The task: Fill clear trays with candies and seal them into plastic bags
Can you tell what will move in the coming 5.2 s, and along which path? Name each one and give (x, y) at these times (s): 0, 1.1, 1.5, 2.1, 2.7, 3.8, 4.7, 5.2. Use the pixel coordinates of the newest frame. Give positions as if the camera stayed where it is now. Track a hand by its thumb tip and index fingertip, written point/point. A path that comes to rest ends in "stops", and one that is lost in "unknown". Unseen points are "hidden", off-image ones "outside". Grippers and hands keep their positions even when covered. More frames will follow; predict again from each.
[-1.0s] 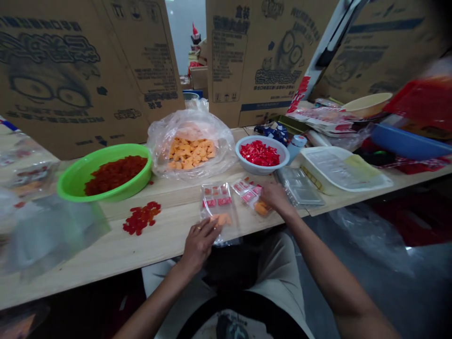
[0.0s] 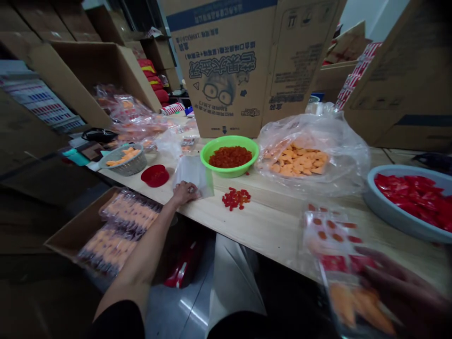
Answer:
clear tray filled with candies: (350, 281) (326, 253) (325, 252) (323, 252) (362, 268) (344, 287) (305, 239) (300, 222)
clear plastic bag: (191, 176) (193, 178) (192, 179) (193, 181) (290, 201) (307, 214) (300, 224) (296, 217)
left hand: (198, 193)/(194, 189) (194, 192)/(195, 193) (197, 194)/(195, 196) (186, 183)/(187, 180) (283, 221)/(291, 217) (283, 233)/(324, 232) (301, 282)/(311, 256) (280, 250)/(290, 244)
right hand: (341, 261)/(336, 244) (333, 249)/(339, 240) unknown

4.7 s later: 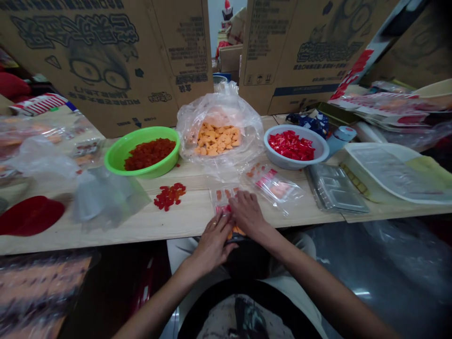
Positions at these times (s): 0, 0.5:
clear tray filled with candies: (229, 211) (221, 199)
left hand: (236, 246)/(237, 222) (216, 229)/(221, 221)
right hand: (235, 209)/(232, 205) (230, 244)/(215, 237)

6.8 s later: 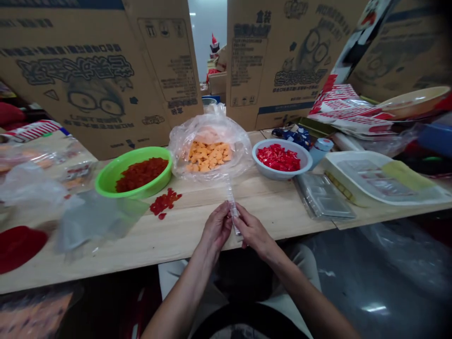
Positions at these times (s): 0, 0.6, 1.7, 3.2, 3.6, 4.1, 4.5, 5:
clear compartment tray: (232, 211) (229, 214) (218, 213) (217, 201) (213, 216) stops
clear compartment tray: (234, 213) (234, 216) (250, 208) stops
small red sachet: hidden hidden hidden hidden hidden (219, 205) (210, 200) (210, 200)
small red sachet: hidden hidden hidden hidden (244, 194) (236, 203) (237, 204) (224, 205)
left hand: (231, 204)/(230, 206) (221, 213)/(219, 212) (240, 244)/(239, 224) (227, 201)/(230, 197) (243, 186)/(238, 181) (214, 206)/(213, 200) (203, 220)/(210, 218) (202, 228)/(214, 218)
right hand: (233, 218)/(229, 202) (244, 210)/(240, 200) (258, 235)/(249, 218) unknown

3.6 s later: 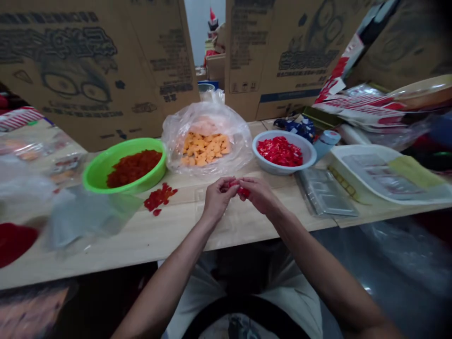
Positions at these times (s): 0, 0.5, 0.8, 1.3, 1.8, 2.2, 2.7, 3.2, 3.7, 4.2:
small red sachet: hidden (211, 207) (207, 214) (206, 211) (200, 208) stops
small red sachet: hidden (215, 203) (206, 197) (206, 197) (208, 193) (205, 190) (220, 205) stops
small red sachet: (242, 192) (235, 199) (237, 198) (223, 199) (217, 207) (216, 205) (245, 193) (235, 198) stops
left hand: (241, 184)/(236, 178) (209, 205)/(209, 198) (199, 219)/(206, 217) (198, 226)/(211, 216) (208, 195)/(205, 189) (207, 194)/(206, 192) (211, 212)/(220, 206) (224, 227)/(222, 207) (223, 225)/(223, 205) (229, 222)/(225, 206)
right hand: (236, 183)/(234, 186) (229, 195)/(227, 196) (236, 206)/(228, 195) (225, 208)/(213, 203) (230, 217)/(219, 212) (224, 215)/(217, 212) (247, 194)/(242, 194) (242, 217)/(235, 200) (259, 182)/(254, 173) (284, 159)/(286, 157)

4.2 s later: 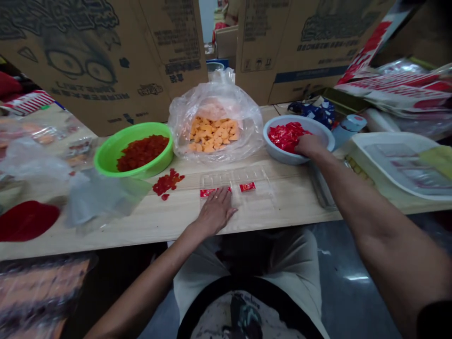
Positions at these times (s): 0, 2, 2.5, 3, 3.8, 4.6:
handful of red-orange candies: hidden hidden (118, 160) (217, 187) (207, 182) (207, 181)

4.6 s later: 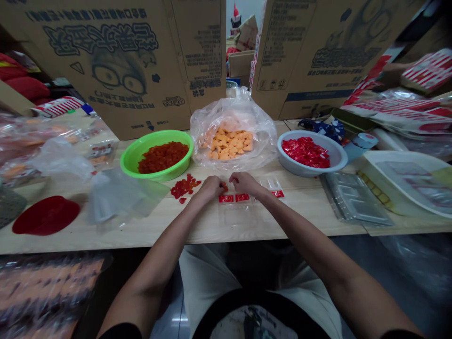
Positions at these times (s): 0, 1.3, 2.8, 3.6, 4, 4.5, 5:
handful of red-orange candies: (225, 186) (232, 178) (232, 187) (235, 182) (243, 181) (261, 185) (259, 183)
left hand: (223, 191)/(225, 191) (230, 179)/(230, 177) (233, 179)/(234, 179) (232, 177)/(236, 173) (239, 177)/(244, 176) (240, 182)/(240, 180) (256, 178)/(259, 177)
right hand: (236, 183)/(229, 182) (235, 183)/(233, 183) (244, 179)/(240, 180) (252, 175)/(246, 178) (257, 181)/(252, 177) (262, 180)/(256, 173) (269, 179)/(268, 181)

